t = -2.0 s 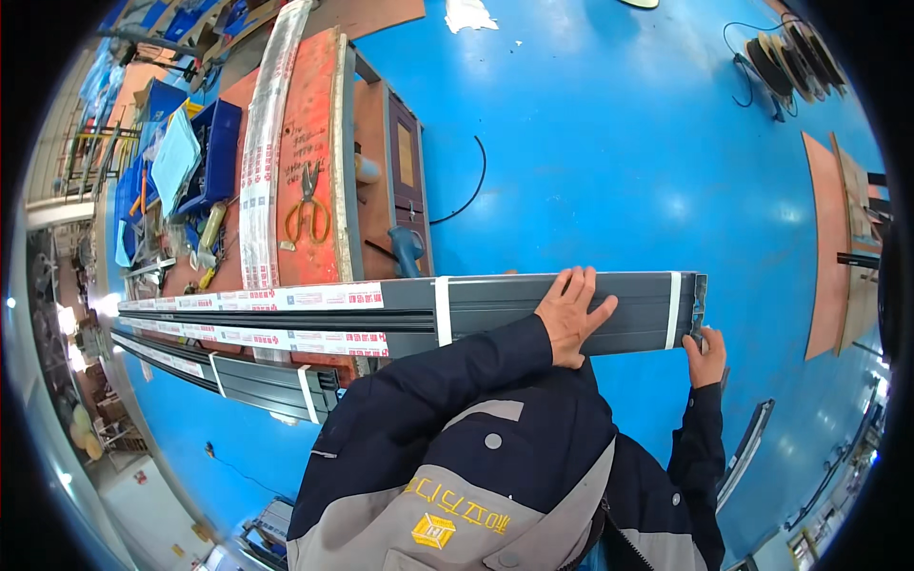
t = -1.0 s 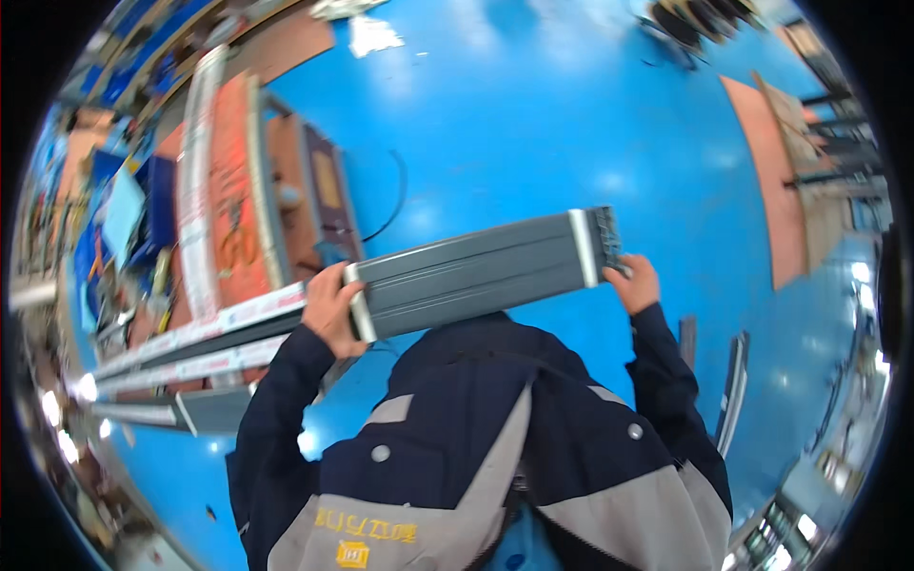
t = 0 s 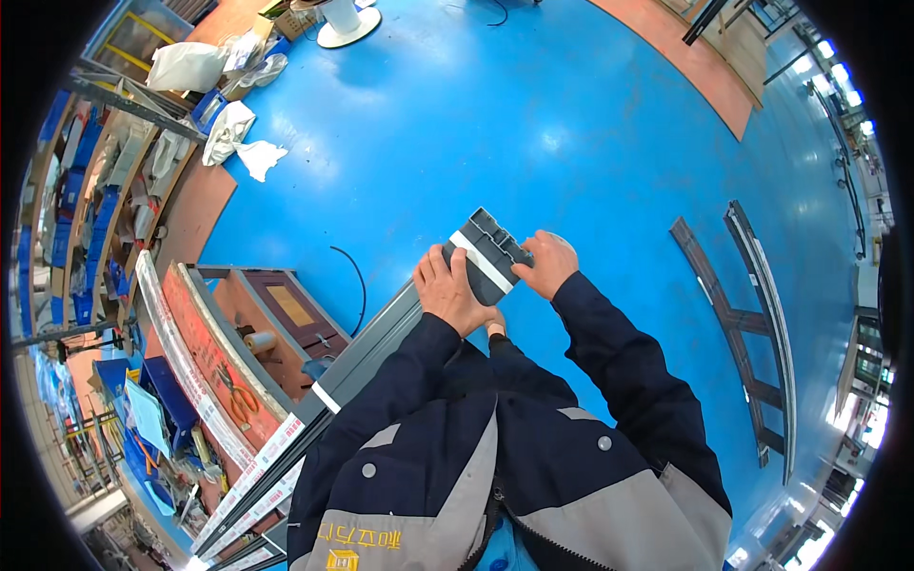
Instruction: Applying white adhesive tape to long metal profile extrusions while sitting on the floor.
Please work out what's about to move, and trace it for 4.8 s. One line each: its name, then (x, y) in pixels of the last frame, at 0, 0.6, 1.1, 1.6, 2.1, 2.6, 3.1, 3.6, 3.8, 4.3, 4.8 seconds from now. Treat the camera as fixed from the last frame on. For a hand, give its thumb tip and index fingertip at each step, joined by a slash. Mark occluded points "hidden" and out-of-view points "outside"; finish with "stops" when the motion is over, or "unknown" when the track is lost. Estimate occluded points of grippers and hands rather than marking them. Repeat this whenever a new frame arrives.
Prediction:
bundle of long dark grey metal profiles: (374, 348) (367, 343) (460, 305) (467, 290) (469, 285) (468, 286) (462, 297) (456, 301) (458, 301) (447, 306) (442, 305)
roll of white adhesive tape: (560, 246) (546, 246) (538, 259) (531, 260) (499, 236) (491, 233) (491, 239) (485, 238) (519, 259) (525, 280) (521, 281)
left hand: (489, 307)/(465, 250) (477, 301)/(450, 247) (466, 233)/(451, 229) (460, 247)/(451, 240) (465, 251)/(454, 238) (464, 248)/(455, 236) (456, 246)/(450, 238) (453, 229)/(451, 227) (452, 228)/(450, 226) (448, 224)/(449, 223) (439, 222)/(450, 224)
right hand: (517, 269)/(527, 257) (506, 265)/(516, 256) (501, 283)/(510, 268) (499, 290)/(504, 260) (479, 264)/(476, 238) (478, 255)/(474, 233) (476, 258)/(470, 240) (472, 263)/(472, 243) (493, 281)/(503, 257) (490, 303)/(508, 278) (489, 300)/(510, 274)

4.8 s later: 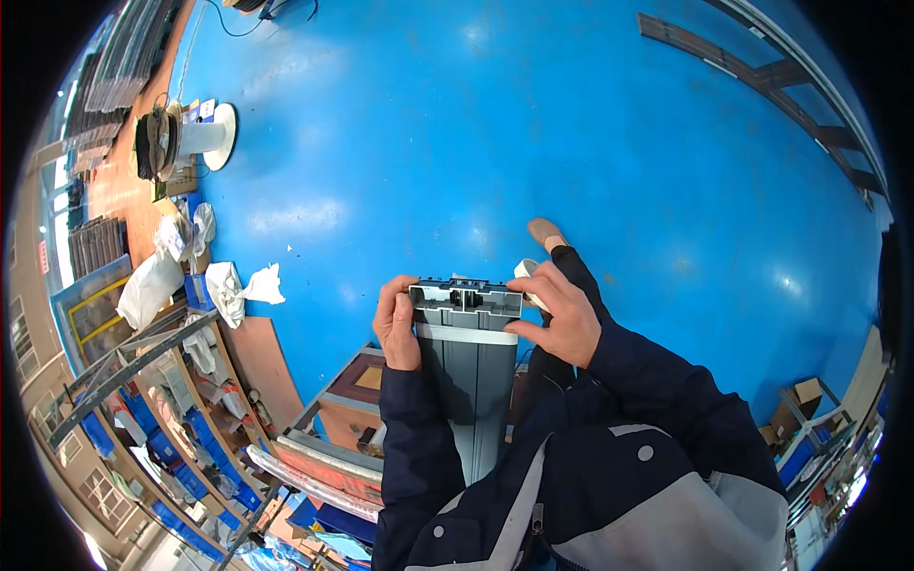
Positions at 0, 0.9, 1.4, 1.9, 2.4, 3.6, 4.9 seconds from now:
bundle of long dark grey metal profiles: (468, 378) (472, 377) (471, 382) (470, 378) (469, 390) (476, 381) (473, 456)
roll of white adhesive tape: (531, 281) (533, 287) (530, 287) (527, 287) (524, 304) (540, 323) hidden
left hand: (400, 295)/(414, 282) (408, 294)/(415, 281) (407, 302)/(415, 288) (410, 305)/(416, 290) (411, 311)/(417, 305) (426, 287)/(420, 281) (400, 287)/(398, 299)

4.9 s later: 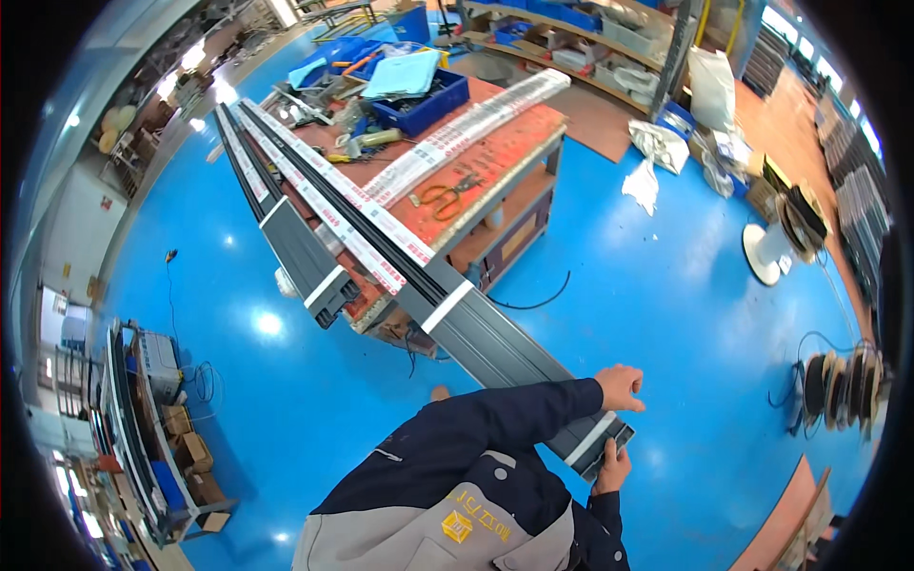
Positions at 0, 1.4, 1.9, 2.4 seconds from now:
bundle of long dark grey metal profiles: (446, 307) (331, 184) (322, 183) (423, 234)
roll of white adhesive tape: hidden (421, 250) (400, 259) (367, 273)
left hand: (632, 406)/(624, 394) (315, 336)/(313, 338) (320, 280)/(321, 283) (357, 256)/(361, 259)
right hand: (610, 442)/(606, 444) (412, 245)/(422, 252) (392, 242)/(413, 242) (360, 281)/(376, 261)

